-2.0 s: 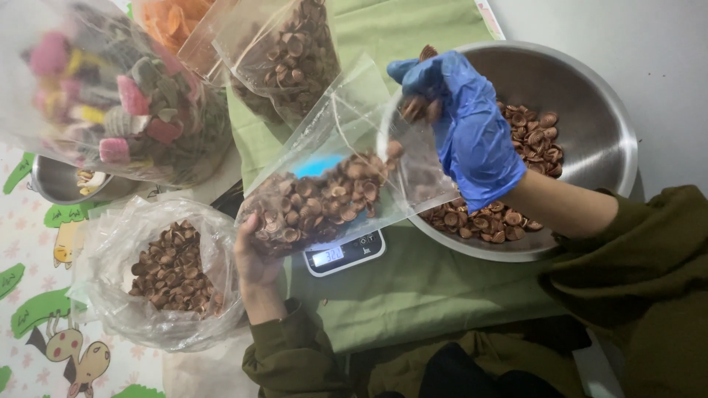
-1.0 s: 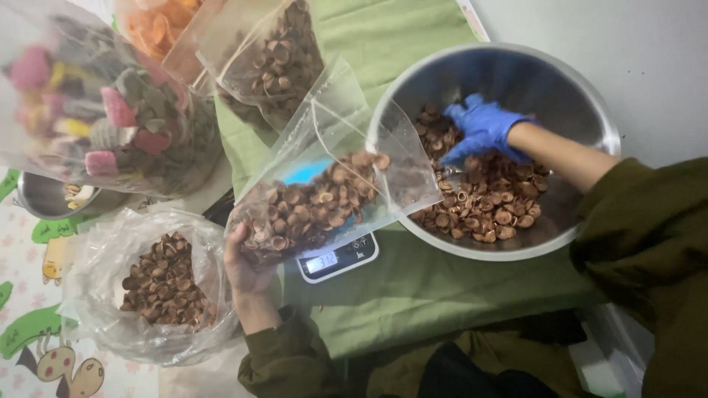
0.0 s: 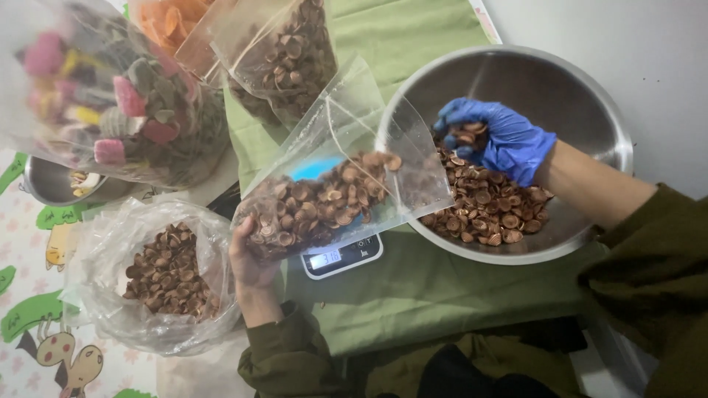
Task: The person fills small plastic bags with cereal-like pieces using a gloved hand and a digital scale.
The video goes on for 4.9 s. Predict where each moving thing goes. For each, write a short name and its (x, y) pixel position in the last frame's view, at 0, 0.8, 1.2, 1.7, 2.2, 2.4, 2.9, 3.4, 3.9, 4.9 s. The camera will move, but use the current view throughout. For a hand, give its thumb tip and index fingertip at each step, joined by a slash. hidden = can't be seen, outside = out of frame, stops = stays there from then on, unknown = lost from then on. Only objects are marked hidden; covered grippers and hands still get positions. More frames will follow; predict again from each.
handful of brown cereal shells: (468, 136) (421, 86) (418, 97) hidden hidden hidden hidden hidden hidden hidden
handful of brown cereal shells: hidden hidden hidden hidden hidden hidden hidden (469, 151) (474, 92) (418, 95)
left hand: (240, 199)/(272, 201) (253, 216)/(272, 190) (254, 217)/(270, 191) (250, 215)/(269, 194) (239, 200)/(264, 207) (238, 201)/(268, 206) (237, 201)/(273, 200) (238, 205)/(272, 205) (251, 216)/(271, 192) (252, 215)/(272, 192)
right hand: (447, 115)/(440, 113) (439, 31)/(418, 51) (417, 53)/(419, 35) (438, 38)/(426, 47) (423, 185)/(429, 121) (410, 183)/(421, 162) (426, 171)/(424, 153) (446, 122)/(439, 129) (479, 51)/(473, 62) (429, 44)/(417, 43)

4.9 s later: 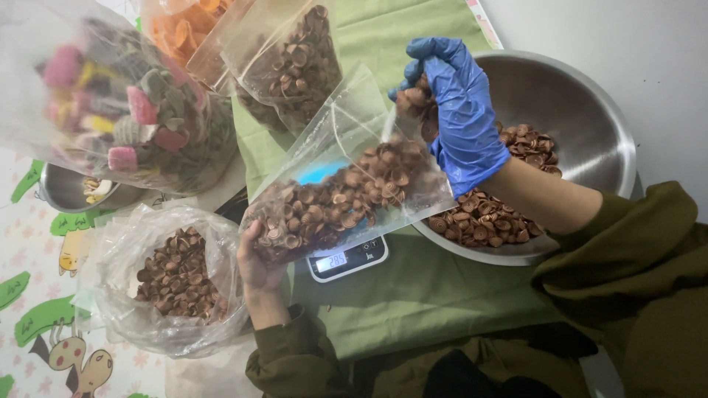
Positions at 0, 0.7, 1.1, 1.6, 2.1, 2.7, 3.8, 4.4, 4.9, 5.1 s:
clear zip bag of brown cereal: (344, 187) (345, 187) (348, 187) (356, 187) (358, 189) (358, 186) stops
handful of brown cereal shells: hidden hidden hidden hidden hidden hidden (488, 105) (468, 100) (463, 103) (454, 103)
right hand: (427, 54)/(416, 53) (404, 110)/(392, 54) (412, 82)/(382, 57) (424, 75)/(402, 58) (464, 132)/(479, 117) (486, 218)/(465, 179) (500, 61)/(471, 84) (489, 57)/(456, 72) (480, 63)/(455, 75) (474, 64)/(452, 77)

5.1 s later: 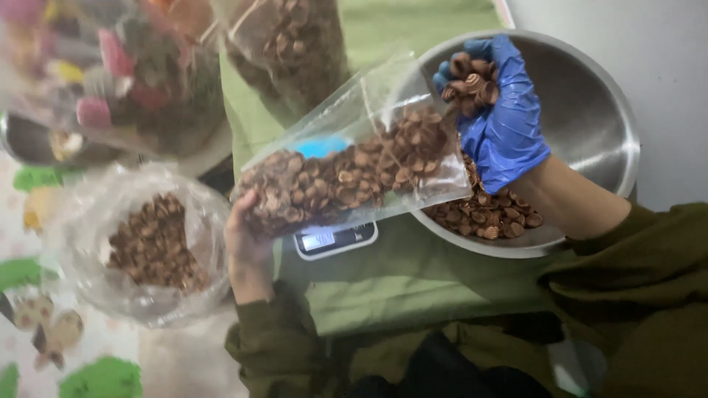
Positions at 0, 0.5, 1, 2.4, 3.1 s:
clear zip bag of brown cereal: (354, 159) (353, 162) (353, 164) (369, 265) (284, 169)
handful of brown cereal shells: (470, 83) (455, 92) hidden hidden hidden
left hand: (254, 195)/(267, 178) (254, 190)/(275, 169) (253, 193)/(271, 175) (358, 313)/(325, 249) (282, 205)/(228, 160)
right hand: (498, 40)/(472, 52) (488, 58)/(455, 42) (482, 74)/(430, 64) (415, 254)/(413, 225) (323, 170)/(323, 143)

